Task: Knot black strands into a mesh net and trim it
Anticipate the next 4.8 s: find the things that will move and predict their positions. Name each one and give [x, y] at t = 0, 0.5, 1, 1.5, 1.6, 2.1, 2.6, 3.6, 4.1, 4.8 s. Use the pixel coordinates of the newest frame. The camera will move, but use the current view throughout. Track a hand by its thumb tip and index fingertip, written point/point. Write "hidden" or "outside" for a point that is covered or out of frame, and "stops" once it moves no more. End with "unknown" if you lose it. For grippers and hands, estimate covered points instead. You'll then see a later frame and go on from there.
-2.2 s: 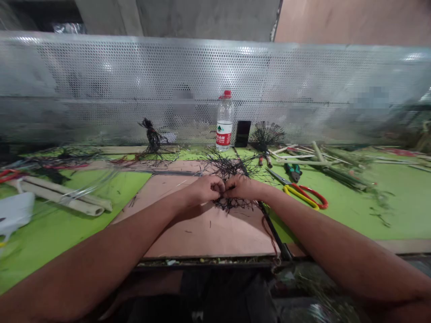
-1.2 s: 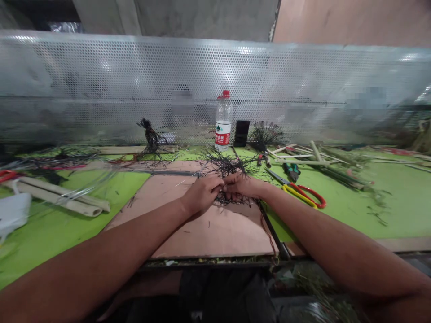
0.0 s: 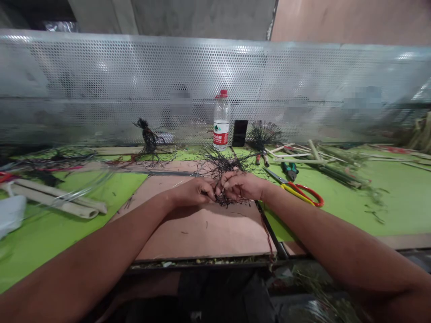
left hand: [211, 200]/[216, 205] [209, 208]/[211, 209] [214, 190]/[217, 191] [216, 197]/[214, 198] [216, 195]/[215, 197] [225, 182]/[223, 178] [225, 194]/[220, 198] stops
right hand: [225, 187]/[224, 186] [230, 185]/[233, 187] [228, 187]/[230, 190] [227, 185]/[228, 190] [226, 186]/[229, 190] [217, 191]/[222, 195] [221, 184]/[231, 187] [229, 183]/[226, 180] [232, 185]/[226, 185] [235, 189]/[232, 192]

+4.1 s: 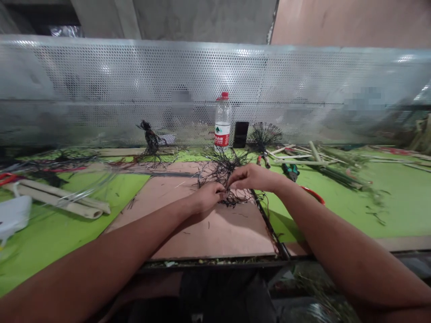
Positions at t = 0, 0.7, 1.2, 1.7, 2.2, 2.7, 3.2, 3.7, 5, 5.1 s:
right hand: [234, 186]/[228, 186] [237, 190]/[234, 193] [234, 198]/[232, 199] [235, 191]/[237, 195] [241, 194]/[239, 199] [243, 194]/[241, 197] [236, 190]/[233, 193] [234, 189]/[234, 193] [231, 197]/[228, 189] [228, 196]/[227, 189]

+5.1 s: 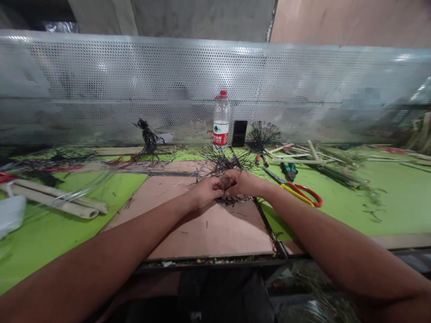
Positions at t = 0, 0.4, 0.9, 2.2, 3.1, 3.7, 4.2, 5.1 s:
right hand: [226, 195]/[225, 188] [226, 194]/[228, 184] [228, 192]/[229, 187] [226, 192]/[227, 186] [228, 195]/[226, 197] [229, 197]/[227, 199] [228, 196]/[229, 196] [227, 195]/[230, 197]

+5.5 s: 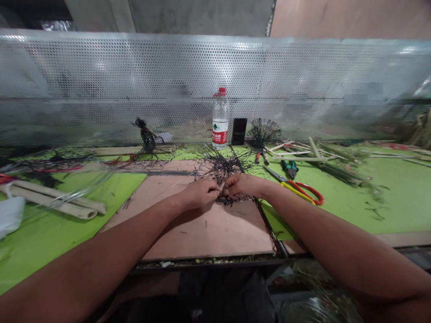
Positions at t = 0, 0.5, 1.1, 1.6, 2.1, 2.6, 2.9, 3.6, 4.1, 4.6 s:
black strand mesh net: [225, 175] [224, 176] [223, 177] [218, 181] [210, 176] [212, 176] [212, 176] [209, 176] [211, 179] [204, 177]
left hand: [216, 193]/[216, 198] [205, 198]/[207, 203] [211, 203]/[220, 199] [203, 192]/[210, 188] [229, 191]/[233, 178] [197, 194]/[202, 196] [201, 189]/[198, 190] [197, 191]/[196, 194] [186, 193]/[185, 195] [202, 200]/[201, 201]
right hand: [226, 195]/[228, 196] [229, 195]/[230, 196] [242, 180]/[231, 176] [280, 178]/[245, 170] [230, 186]/[220, 186] [249, 202]/[236, 204] [235, 225]/[220, 229] [219, 195]/[218, 191] [338, 271]/[302, 265] [202, 206]/[211, 207]

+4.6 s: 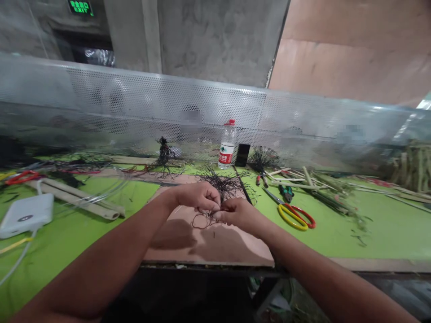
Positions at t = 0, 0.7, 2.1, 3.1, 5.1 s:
left hand: [217, 210]/[215, 212] [210, 186]/[207, 189] [207, 205]/[207, 206] [226, 194]/[225, 195] [212, 200]/[219, 200]

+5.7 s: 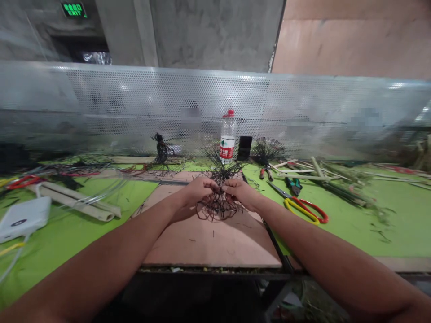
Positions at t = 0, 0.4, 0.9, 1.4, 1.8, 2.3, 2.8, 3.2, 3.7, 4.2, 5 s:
left hand: [211, 195]/[219, 192] [219, 197]/[221, 184] [222, 198]/[224, 184] [221, 197]/[223, 186] [219, 198]/[223, 189] [221, 197]/[222, 187] [219, 196]/[220, 186] [219, 195]/[220, 185] [218, 195]/[220, 185] [215, 197]/[222, 184] [213, 198]/[223, 183]
right hand: [221, 189]/[225, 193] [221, 189]/[225, 194] [221, 188]/[226, 193] [222, 187]/[227, 191] [222, 187]/[228, 190] [222, 187]/[227, 191] [223, 193]/[228, 197] [226, 198]/[229, 201] [225, 192]/[229, 197] [225, 197]/[230, 201] [224, 196]/[230, 200]

